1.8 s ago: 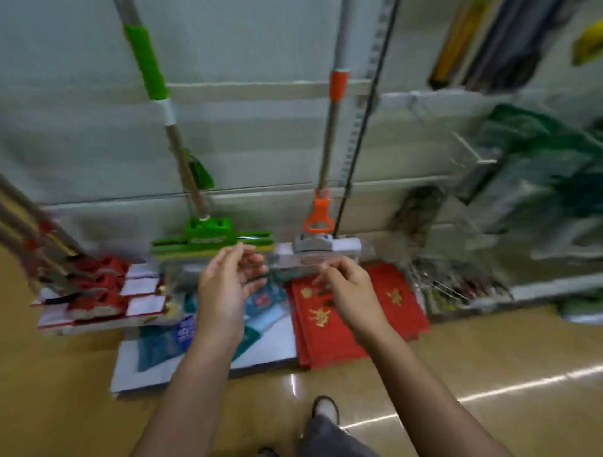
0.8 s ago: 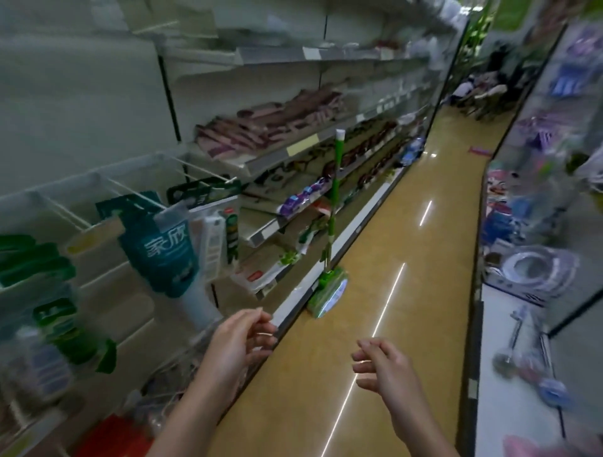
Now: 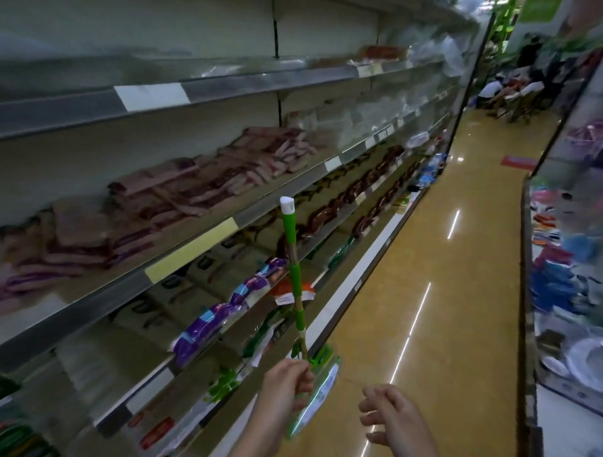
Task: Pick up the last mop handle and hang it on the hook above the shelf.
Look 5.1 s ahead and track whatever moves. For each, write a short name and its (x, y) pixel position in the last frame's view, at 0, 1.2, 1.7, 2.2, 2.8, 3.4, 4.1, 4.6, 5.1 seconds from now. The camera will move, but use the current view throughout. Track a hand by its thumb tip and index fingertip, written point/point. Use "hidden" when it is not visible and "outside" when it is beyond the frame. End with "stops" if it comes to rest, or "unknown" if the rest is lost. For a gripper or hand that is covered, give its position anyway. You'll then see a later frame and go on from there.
green mop with white cap: (300, 316) (299, 301) (295, 311) outside hidden hidden hidden hidden hidden
left hand: (304, 362)/(314, 367) (297, 241)/(298, 234) unknown
right hand: (367, 392)/(364, 399) (286, 232)/(288, 227) (277, 247)/(268, 239) (143, 421)/(120, 405) unknown

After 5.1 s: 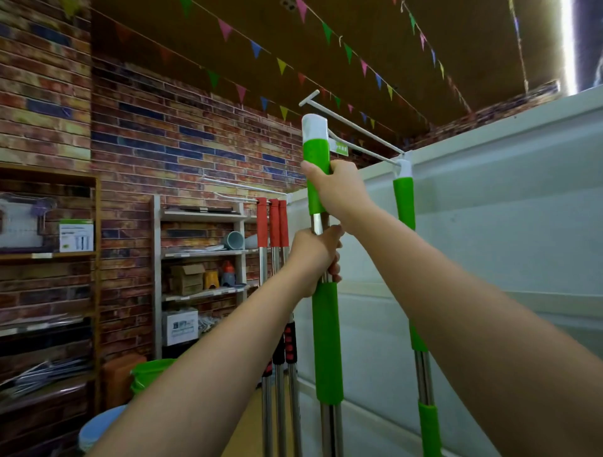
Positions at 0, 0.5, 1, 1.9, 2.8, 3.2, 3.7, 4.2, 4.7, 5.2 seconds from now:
green mop with white cap: (326, 325) (341, 315) (395, 303) (400, 317) (392, 329) (398, 334) (395, 320) hidden hidden hidden
steel mop with red and black grips: (266, 353) (266, 353) (266, 353) (266, 353) (266, 353) (266, 353) (266, 353) (276, 322) (264, 317) (242, 321)
steel mop with red and black grips: (279, 349) (279, 349) (279, 349) (279, 349) (279, 349) (279, 349) (279, 349) (279, 349) (279, 349) (290, 315)
left hand: (345, 226)/(341, 243) (362, 222)/(359, 241) (407, 234)/(404, 250) (404, 265)/(404, 271) (390, 268)/(391, 275) (382, 288)/(383, 283) (268, 308)/(265, 313) (259, 286)/(251, 282) (268, 277)/(257, 273) (250, 268)/(238, 258)
right hand: (303, 158)/(310, 180) (323, 161)/(330, 182) (371, 186)/(381, 202) (385, 236)/(397, 250) (376, 248)/(382, 262) (375, 271)/(388, 268) (267, 304)/(272, 312) (257, 305)/(268, 300) (252, 298)/(255, 295) (269, 286)/(279, 281)

